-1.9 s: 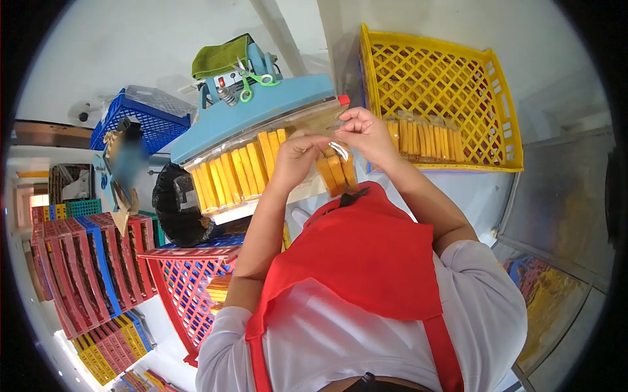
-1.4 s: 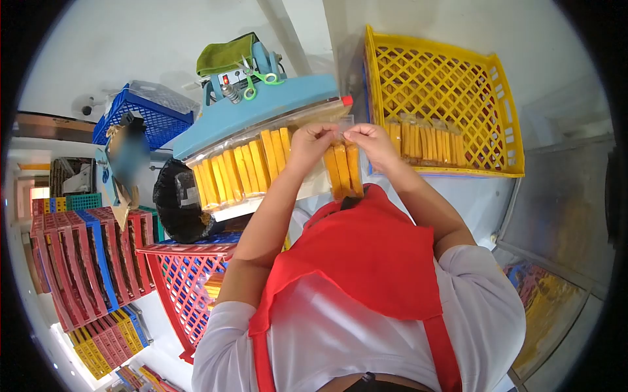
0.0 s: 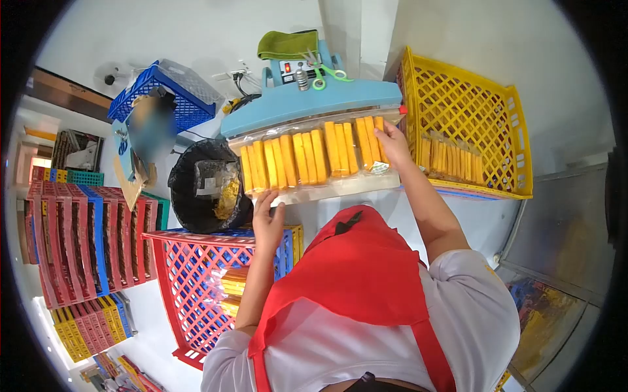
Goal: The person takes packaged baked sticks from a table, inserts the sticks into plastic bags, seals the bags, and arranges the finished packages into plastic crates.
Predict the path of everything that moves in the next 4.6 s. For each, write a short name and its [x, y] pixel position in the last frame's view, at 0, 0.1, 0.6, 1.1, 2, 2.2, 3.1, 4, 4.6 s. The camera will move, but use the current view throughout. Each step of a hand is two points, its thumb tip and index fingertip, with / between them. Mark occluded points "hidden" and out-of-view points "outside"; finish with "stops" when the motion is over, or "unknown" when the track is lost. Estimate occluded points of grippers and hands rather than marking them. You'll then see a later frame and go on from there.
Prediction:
clear bag of baked sticks: [234, 280] [234, 280] [234, 280] [234, 280] [236, 282] [235, 280] [199, 271] [188, 290] [195, 281]
left hand: [282, 205]/[276, 193] [266, 209]/[260, 198] [246, 185]/[233, 178] [259, 182]/[237, 169] [237, 281]/[222, 296] [240, 274]/[223, 296] [179, 298]/[179, 278] [182, 333]/[149, 313] [193, 323]/[154, 306]
right hand: [374, 129]/[374, 119] [372, 129]/[374, 119] [371, 130]/[375, 121] [365, 102]/[369, 94] [233, 114]/[241, 109] [230, 120]/[233, 113] [158, 262]/[148, 249] [178, 268]/[168, 275] [183, 266]/[169, 278]

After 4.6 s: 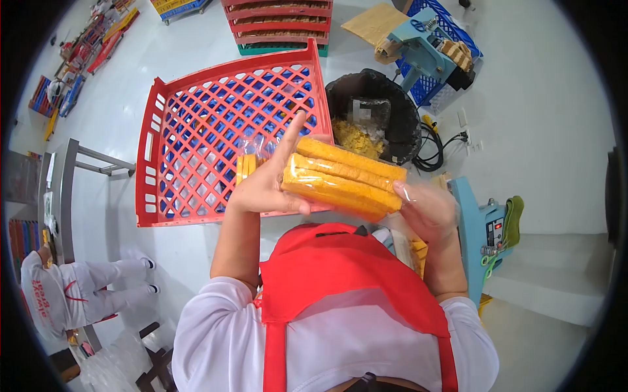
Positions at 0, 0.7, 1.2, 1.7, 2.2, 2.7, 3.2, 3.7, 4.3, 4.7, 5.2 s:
clear bag of baked sticks: [343, 179] [343, 169] [334, 198] [307, 214] [281, 192] [266, 201] [255, 183] [267, 181] [270, 179] [278, 180] [286, 172]
single baked stick: hidden hidden hidden [309, 209] [329, 194] [319, 207] [384, 187] [355, 187] [343, 179] [359, 194] [369, 173]
left hand: [315, 214]/[303, 112] [302, 157]/[313, 135] [296, 159]/[331, 158] [278, 183]/[304, 175] [243, 166]/[270, 145] [247, 178]/[276, 153] [208, 185]/[221, 141] [224, 180]/[231, 137] [232, 170]/[246, 149] [242, 170]/[253, 141] [250, 159]/[272, 157]
right hand: [399, 196]/[395, 185] [387, 195]/[378, 177] [386, 222]/[371, 210] [366, 221]/[346, 214] [401, 212]/[391, 202] [378, 232]/[367, 210] [434, 205]/[435, 179] [403, 174]/[391, 176] [388, 183]/[381, 191] [400, 199]/[397, 204] [409, 184]/[403, 190]

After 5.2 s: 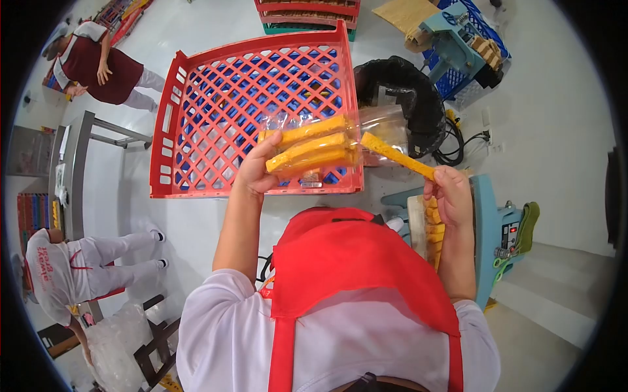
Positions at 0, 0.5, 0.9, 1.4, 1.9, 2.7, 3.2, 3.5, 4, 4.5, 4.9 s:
clear bag of baked sticks: [314, 146] [324, 174] [324, 146] [323, 147] [327, 149] [340, 138] [449, 175] [459, 183] [456, 203] [457, 203] [466, 209]
single baked stick: [398, 157] [398, 183] [404, 159] [403, 168] [425, 171] [494, 197] [472, 242] [465, 253] hidden hidden hidden
left hand: [275, 131]/[298, 131] [297, 137]/[317, 144] [283, 127]/[311, 133] [282, 132]/[301, 120] [284, 147]/[303, 110] [295, 127]/[316, 108] [430, 149]/[441, 140] [445, 156]/[455, 146] [457, 150]/[458, 171] [434, 206]/[458, 159] [438, 210]/[465, 162]
right hand: [438, 172]/[430, 178] [438, 190]/[433, 179] [435, 185]/[441, 163] [444, 182]/[438, 168] [463, 178]/[463, 160] [504, 225]/[506, 216] [479, 264]/[480, 262] [475, 269]/[482, 269] [463, 251]/[478, 225] [469, 239]/[480, 226] [475, 254]/[489, 244]

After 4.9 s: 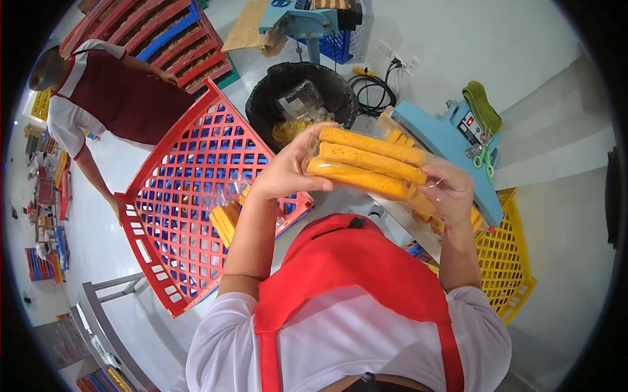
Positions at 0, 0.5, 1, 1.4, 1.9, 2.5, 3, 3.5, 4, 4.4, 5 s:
clear bag of baked sticks: [368, 163] [353, 157] [337, 151] [334, 160] [340, 165] [337, 164] [340, 161] [334, 172] [296, 164] [289, 153] [299, 164]
single baked stick: hidden hidden hidden hidden hidden hidden hidden hidden [429, 173] [435, 165] [365, 166]
left hand: [335, 189]/[336, 125] [322, 180]/[316, 122] [298, 176]/[290, 109] [275, 169]/[302, 108] [306, 140]/[314, 121] [301, 136]/[316, 122] [310, 170]/[313, 139] [302, 160]/[311, 144] [255, 162]/[267, 149] [248, 151]/[259, 138] [267, 162]/[277, 145]
right hand: [417, 190]/[422, 171] [410, 173]/[412, 151] [420, 176]/[407, 159] [408, 191]/[391, 169] [393, 199]/[376, 182] [379, 203]/[364, 183] [384, 169]/[378, 153] [379, 182]/[361, 164] [449, 183]/[447, 167] [445, 187]/[449, 175] [388, 188]/[386, 171]

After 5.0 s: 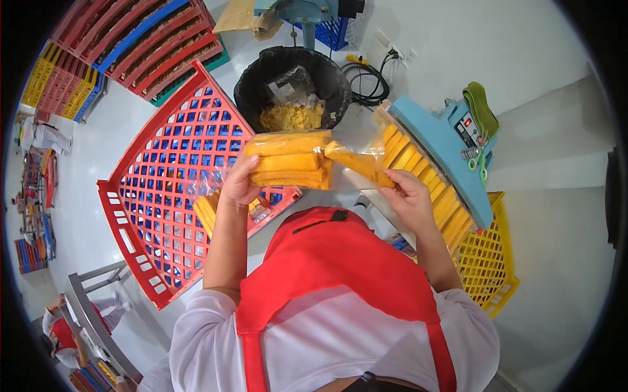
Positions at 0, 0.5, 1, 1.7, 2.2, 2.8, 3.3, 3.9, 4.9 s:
clear bag of baked sticks: [290, 160] [291, 159] [297, 158] [295, 168] [294, 183] [275, 109] [258, 125] [304, 116] [262, 223]
single baked stick: [360, 165] [365, 173] [382, 175] [324, 175] hidden hidden hidden hidden hidden
left hand: [256, 156]/[267, 137] [263, 163]/[263, 129] [266, 171]/[263, 117] [249, 156]/[255, 102] [267, 153]/[268, 120] [249, 131]/[274, 120] [243, 124]/[257, 106] [272, 95]/[309, 92] [245, 199]/[279, 201]
right hand: [383, 190]/[383, 172] [393, 197]/[389, 175] [417, 193]/[431, 179] [385, 218]/[383, 186] [354, 216]/[340, 187] [343, 93]/[356, 58] [270, 125]/[270, 88] [278, 90]/[273, 93] [289, 154]/[304, 163]

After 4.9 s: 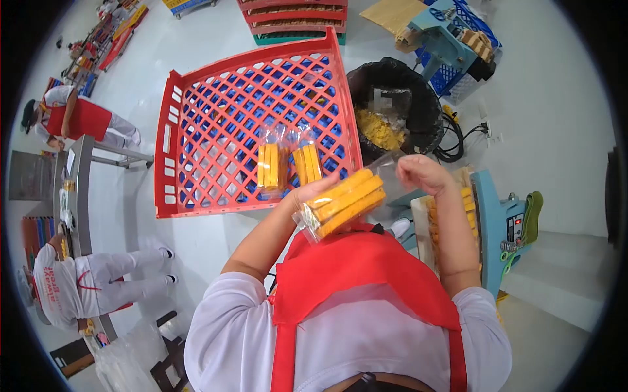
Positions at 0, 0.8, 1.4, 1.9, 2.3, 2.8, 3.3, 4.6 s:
clear bag of baked sticks: [343, 203] [346, 166] [340, 176] [324, 178] [354, 186] stops
clear bag of baked sticks: [307, 163] [306, 154] [302, 137] [283, 132] [312, 122] [405, 115] [417, 103] [423, 119]
left hand: [338, 173]/[360, 193] [326, 169]/[295, 148] [321, 155]/[283, 137] [304, 153]/[264, 128] [334, 147]/[297, 115] [412, 146]/[397, 101] [409, 91]/[427, 96] [421, 95]/[441, 97]
right hand: [400, 162]/[406, 176] [346, 181]/[343, 195] [350, 175]/[342, 186] [348, 202]/[344, 209] [408, 183]/[410, 181] [543, 202]/[552, 205] [526, 171]/[533, 171] [432, 81]/[418, 84]

